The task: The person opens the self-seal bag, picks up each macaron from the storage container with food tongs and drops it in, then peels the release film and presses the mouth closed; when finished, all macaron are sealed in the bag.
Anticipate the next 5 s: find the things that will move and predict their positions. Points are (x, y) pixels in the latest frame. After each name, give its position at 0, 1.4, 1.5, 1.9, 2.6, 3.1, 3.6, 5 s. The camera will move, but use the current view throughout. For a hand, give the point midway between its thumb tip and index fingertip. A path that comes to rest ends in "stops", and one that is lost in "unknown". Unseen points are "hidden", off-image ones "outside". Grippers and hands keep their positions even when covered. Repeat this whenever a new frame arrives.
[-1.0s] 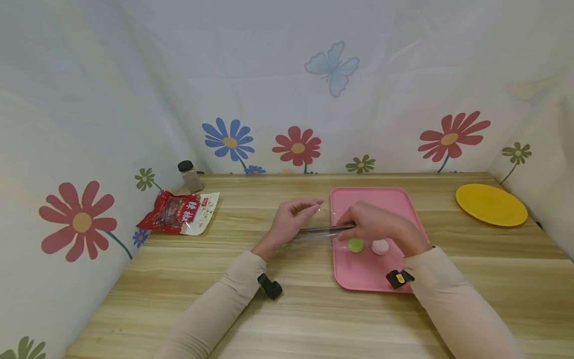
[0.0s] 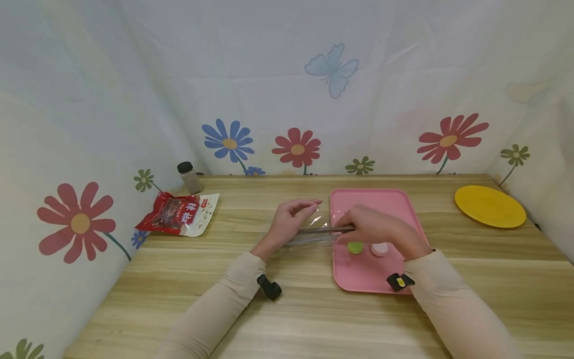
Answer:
metal food tongs: (324, 231) (416, 220) (419, 222) (425, 229) (422, 233) (422, 233) (420, 229) (350, 225)
green macaron: hidden (374, 233) (374, 233) (374, 233) (374, 233) (373, 232) (373, 229) (307, 230)
right hand: (331, 240) (428, 231) (432, 232) (439, 232) (433, 233) (432, 235) (431, 232) (357, 229)

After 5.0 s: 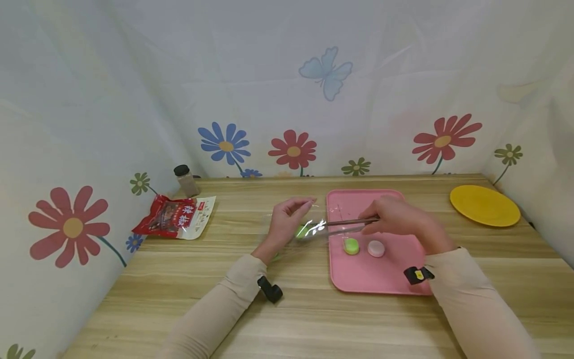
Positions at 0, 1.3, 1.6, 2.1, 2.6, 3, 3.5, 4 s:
metal food tongs: (345, 225) (331, 227) (328, 228) (328, 228) (337, 221) (339, 226) (344, 221) (337, 218)
right hand: (352, 230) (339, 233) (337, 233) (337, 233) (345, 226) (346, 233) (351, 226) (346, 226)

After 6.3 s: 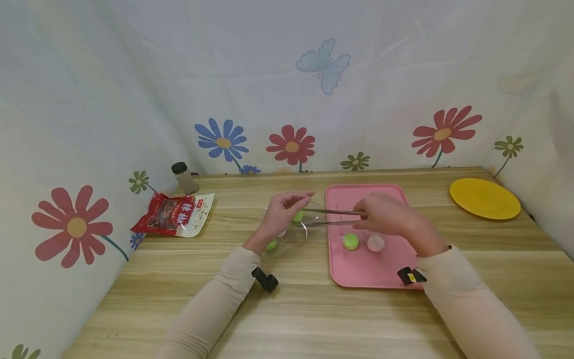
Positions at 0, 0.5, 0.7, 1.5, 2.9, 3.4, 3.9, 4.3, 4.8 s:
metal food tongs: (336, 216) (333, 218) (331, 219) (402, 223) (384, 217) (332, 231) (326, 239) stops
pink macaron: (376, 242) (376, 242) (376, 242) (376, 242) (337, 217) (287, 236) (282, 243) (282, 246) (281, 248)
right hand: (347, 226) (342, 228) (341, 229) (418, 226) (397, 218) (343, 235) (338, 242) stops

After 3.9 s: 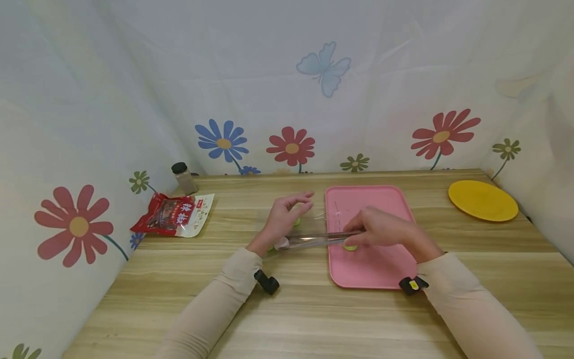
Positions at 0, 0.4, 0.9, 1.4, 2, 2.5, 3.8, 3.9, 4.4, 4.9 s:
metal food tongs: (326, 239) (325, 240) (324, 242) (347, 229) (397, 227) (395, 235) (344, 225) (339, 226) (333, 229) (345, 226)
green macaron: (350, 246) (350, 246) (350, 246) (350, 246) (350, 246) (350, 241) (299, 229) (295, 232) stops
right hand: (338, 243) (337, 243) (337, 244) (360, 232) (410, 226) (409, 231) (351, 228) (347, 229) (341, 231) (356, 227)

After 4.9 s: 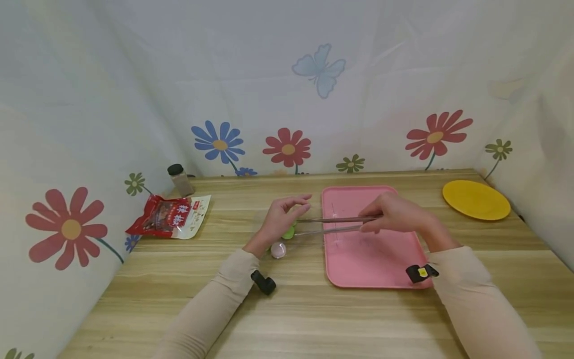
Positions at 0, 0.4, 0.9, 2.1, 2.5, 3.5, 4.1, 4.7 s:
metal food tongs: (341, 225) (375, 208) (420, 192) (425, 213) stops
left hand: (303, 206) (302, 204) (303, 204) (303, 204) (303, 203) (303, 204) (295, 192) (290, 207)
right hand: (352, 227) (389, 212) (424, 203) (422, 221) (419, 213) (315, 235) (312, 245) (313, 252)

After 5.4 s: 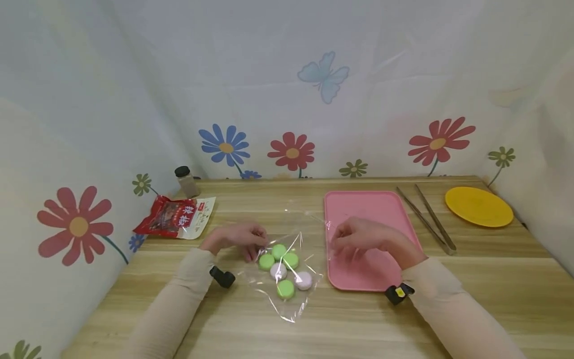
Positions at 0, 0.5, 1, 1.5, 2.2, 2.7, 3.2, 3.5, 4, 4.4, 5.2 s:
clear self-seal plastic bag: (289, 261) (282, 277) (287, 274) (292, 267) (291, 272) (291, 272) (292, 271) (291, 271) (291, 271) (291, 272) (292, 263)
green macaron: (286, 289) (296, 304) (299, 303) (307, 293) stops
green macaron: (279, 251) (268, 271) (272, 269) (276, 265) stops
green macaron: (291, 260) (284, 274) (287, 273) (292, 266) stops
green macaron: (266, 261) (260, 289) (265, 285) (270, 281) stops
pink macaron: (303, 280) (306, 286) (309, 285) (315, 276) stops
pink macaron: (279, 271) (278, 292) (282, 289) (288, 283) stops
left hand: (263, 246) (244, 268) (261, 239) (260, 232) (260, 229) (260, 227) (258, 228) (259, 227) (259, 227) (262, 228) (259, 225)
right hand: (326, 248) (313, 239) (315, 234) (315, 220) (258, 217) (255, 220) (251, 225) (252, 225) (253, 224) (254, 222) (342, 168)

